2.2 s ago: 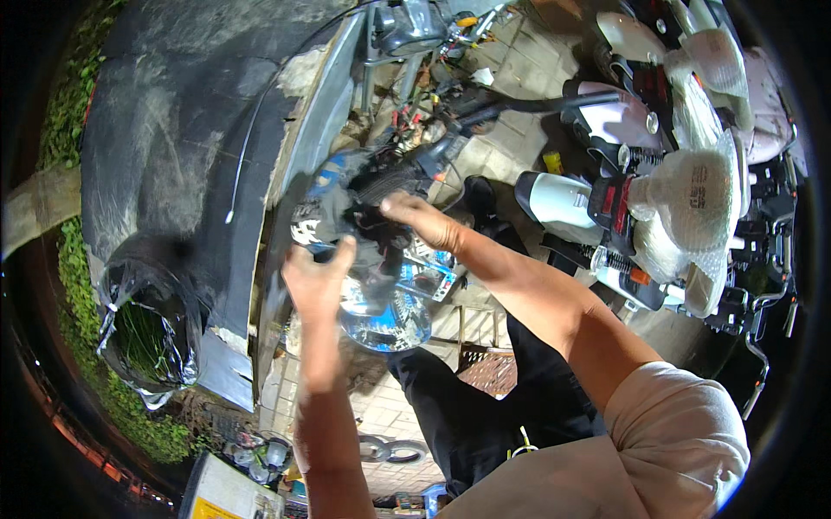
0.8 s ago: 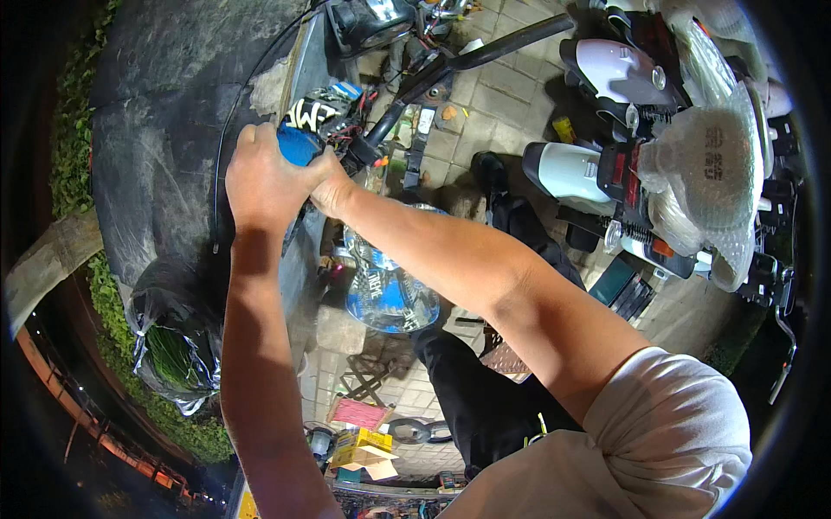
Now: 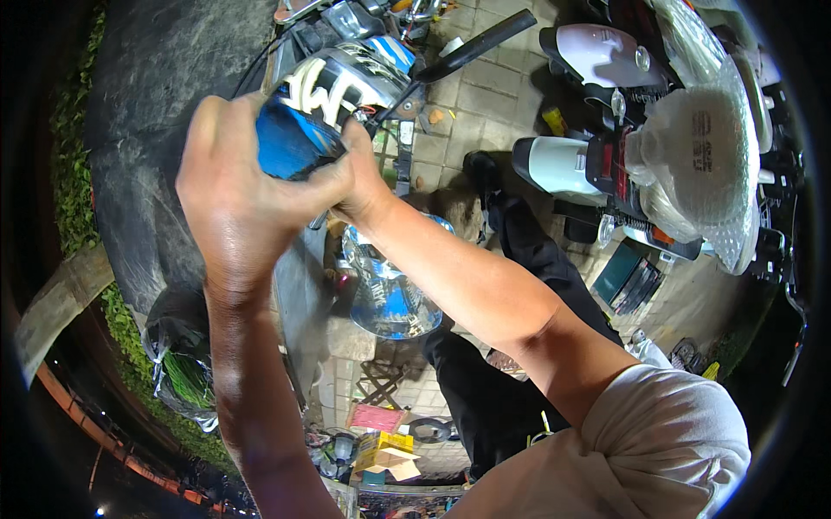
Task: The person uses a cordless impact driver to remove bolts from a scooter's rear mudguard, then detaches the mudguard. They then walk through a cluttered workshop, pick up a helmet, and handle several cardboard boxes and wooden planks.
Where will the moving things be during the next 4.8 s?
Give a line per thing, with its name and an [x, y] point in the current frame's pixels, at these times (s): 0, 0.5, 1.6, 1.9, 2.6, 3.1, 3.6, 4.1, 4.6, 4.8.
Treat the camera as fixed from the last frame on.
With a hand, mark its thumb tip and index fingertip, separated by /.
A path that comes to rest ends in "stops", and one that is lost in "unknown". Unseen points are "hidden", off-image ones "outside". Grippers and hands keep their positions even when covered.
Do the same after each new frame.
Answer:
blue and white patterned front fairing: [331, 101] [320, 106] [379, 100] [370, 86] [502, 113] [441, 121] [428, 111] [411, 84] [407, 95] [418, 81]
black scooter handlebar: [422, 78] [422, 78] [459, 146] [521, 157] [521, 157] [521, 157] [521, 157] [461, 123] [446, 136] [411, 95]
left hand: [325, 144]/[276, 101] [312, 153]/[261, 116] [362, 147]/[317, 96] [379, 124]/[331, 72] [479, 137]/[482, 83] [483, 161]/[483, 151] [451, 162]/[452, 110] [421, 125]/[430, 89] [409, 149]/[409, 107] [388, 157]/[375, 121]
right hand: [308, 137]/[296, 106] [296, 158]/[301, 105] [468, 183]/[492, 150] [367, 128]/[394, 100] [453, 143]/[444, 124] [482, 85]/[468, 107] [466, 83]/[475, 104] [480, 186]/[492, 183] [475, 192]/[493, 185] [458, 170]/[476, 162]

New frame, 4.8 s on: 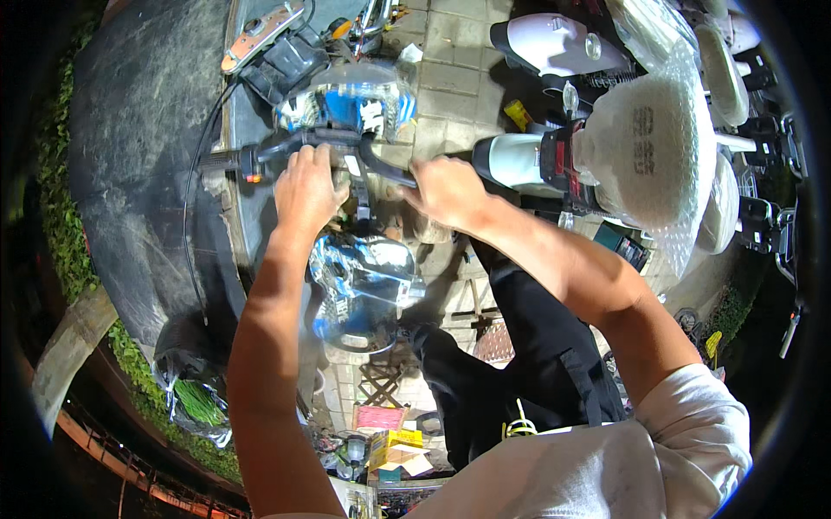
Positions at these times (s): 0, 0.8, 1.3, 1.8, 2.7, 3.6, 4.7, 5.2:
blue patterned plastic bracket with red wire: [366, 279] [367, 266] [332, 277] [346, 255] [421, 190] [334, 172] [299, 219] [299, 219]
left hand: [343, 186]/[326, 154] [380, 249]/[384, 257] [363, 299]/[367, 298] [354, 277]/[363, 276] [417, 248]/[427, 251] [421, 254]/[432, 258] [365, 289]/[368, 294] [343, 271]/[356, 273]
right hand: [406, 191]/[424, 181] [470, 154]/[470, 123] [431, 259]/[433, 238] [432, 221]/[429, 220] [474, 181]/[470, 178] [387, 91]/[381, 97] [421, 142]/[416, 145] [375, 283]/[368, 257]

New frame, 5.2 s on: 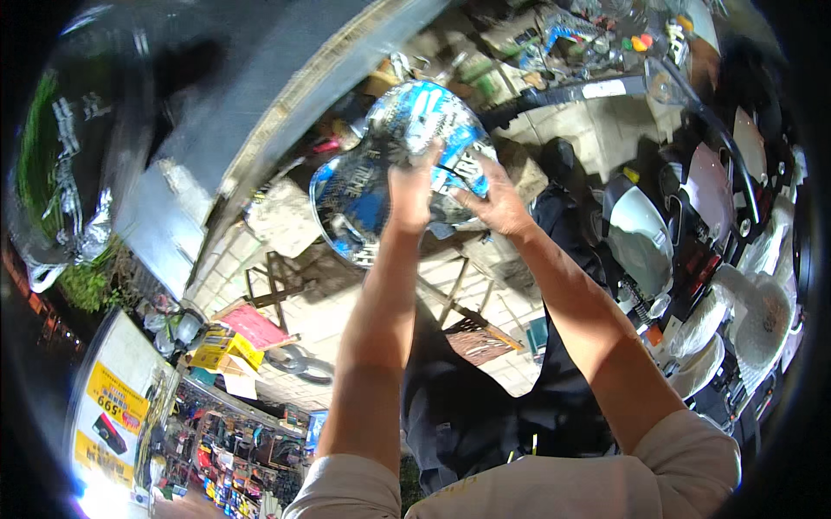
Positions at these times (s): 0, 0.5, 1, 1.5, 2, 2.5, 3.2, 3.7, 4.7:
small black handle-shaped part: [454, 175] [445, 209] [433, 232] hidden hidden hidden hidden hidden hidden
left hand: [429, 140]/[426, 155] [207, 220]/[235, 209] [201, 210]/[220, 213] [171, 244]/[204, 264] [319, 208]/[346, 224] [580, 365]/[577, 354] [360, 447]/[363, 439] [336, 435]/[337, 434] [371, 452]/[370, 443]
right hand: [457, 190]/[470, 156] [442, 220]/[449, 216] [430, 244]/[435, 250] [288, 153]/[283, 141] [486, 264]/[488, 244] [622, 372]/[616, 354] [630, 349]/[624, 340] [542, 403]/[541, 398] [611, 362]/[606, 354]

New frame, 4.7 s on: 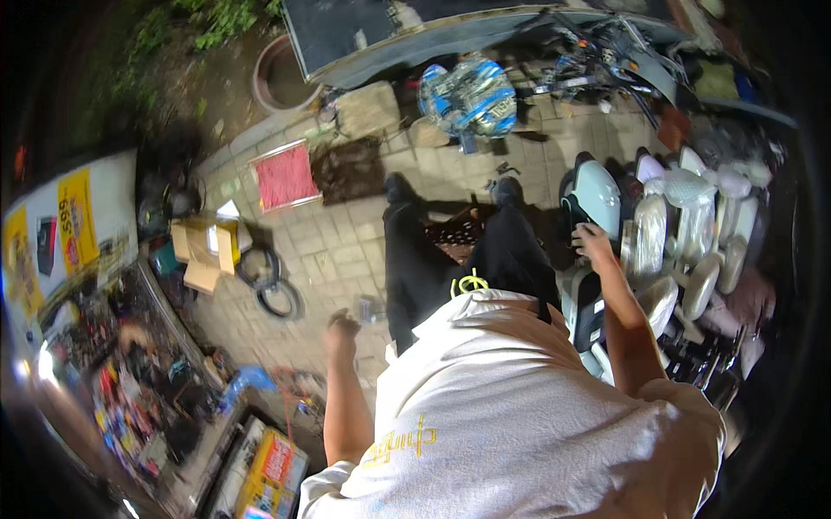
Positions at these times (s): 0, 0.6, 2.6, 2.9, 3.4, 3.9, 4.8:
open yellow cardboard box: [208, 250] [208, 250] [208, 250] [208, 250] [208, 250] [204, 248] [205, 172]
left hand: [343, 318]/[345, 309] [387, 371]/[392, 366] [387, 400]/[391, 395] [325, 389]/[328, 385] [324, 388]/[326, 383] [334, 379]/[339, 374] [232, 316]/[237, 313]
right hand: [579, 229]/[575, 229] [543, 256]/[544, 255] unknown

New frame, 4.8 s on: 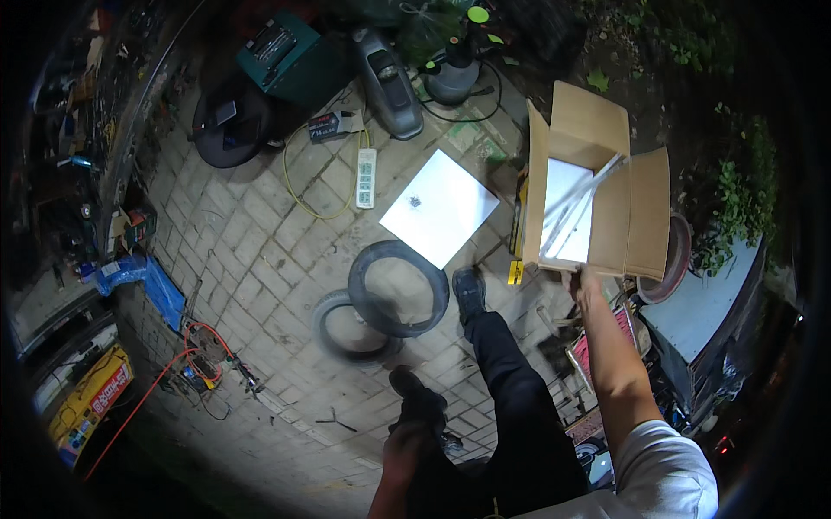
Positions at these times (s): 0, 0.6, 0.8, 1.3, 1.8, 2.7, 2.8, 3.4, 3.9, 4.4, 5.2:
open yellow cardboard box: [591, 195] [548, 160] stops
white foam sheet: [439, 208] [439, 208] [441, 209] [428, 278] [570, 164] [556, 165] stops
small clear bag of screws: [414, 201] [414, 201] [415, 202] [379, 213] [403, 259] [307, 218] [304, 215] [250, 313] [133, 231] hidden hidden
black inner tube carton: [331, 126] [331, 126] [331, 126] [331, 126] [331, 126] [334, 131] [341, 141] [394, 290] [333, 246] [188, 188] [59, 191]
left hand: [420, 434]/[423, 427] [415, 245]/[400, 241] [421, 220]/[406, 203] [378, 217]/[380, 216] [404, 264]/[406, 265] [315, 221]/[319, 221] [310, 218]/[315, 218] [259, 314]/[259, 316] [133, 225]/[139, 219] [90, 20]/[101, 11] [50, 198]/[71, 178]
right hand: [577, 257]/[571, 256] [444, 259]/[452, 263] [448, 244]/[460, 256] [432, 317]/[432, 323] [587, 191]/[596, 197] [344, 146]/[348, 119] [349, 160]/[358, 134] [383, 332]/[430, 273] [315, 280]/[374, 255] [172, 210]/[205, 190] [41, 190]/[72, 189]

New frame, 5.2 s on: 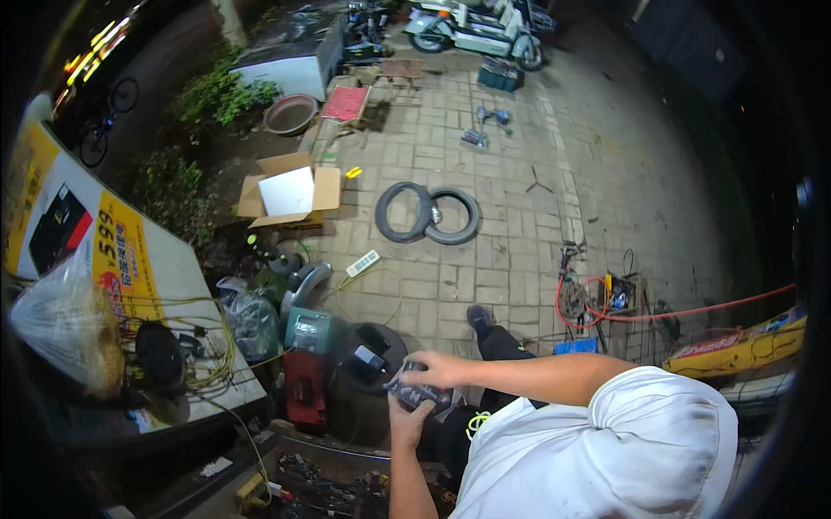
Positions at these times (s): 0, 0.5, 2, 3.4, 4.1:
black inner tube carton: [419, 389] [504, 252] [467, 136] [455, 153] [449, 162]
black inner tube carton: [475, 139] [475, 139] [475, 139] [466, 134] [459, 147]
left hand: [430, 398]/[404, 379] [482, 244]/[476, 242] [461, 140]/[458, 141] [458, 153]/[457, 158] [455, 161]/[452, 164]
right hand: [405, 382]/[405, 364] [492, 229]/[483, 239] [528, 145]/[528, 158] [466, 142]/[465, 147] [454, 153]/[454, 155]

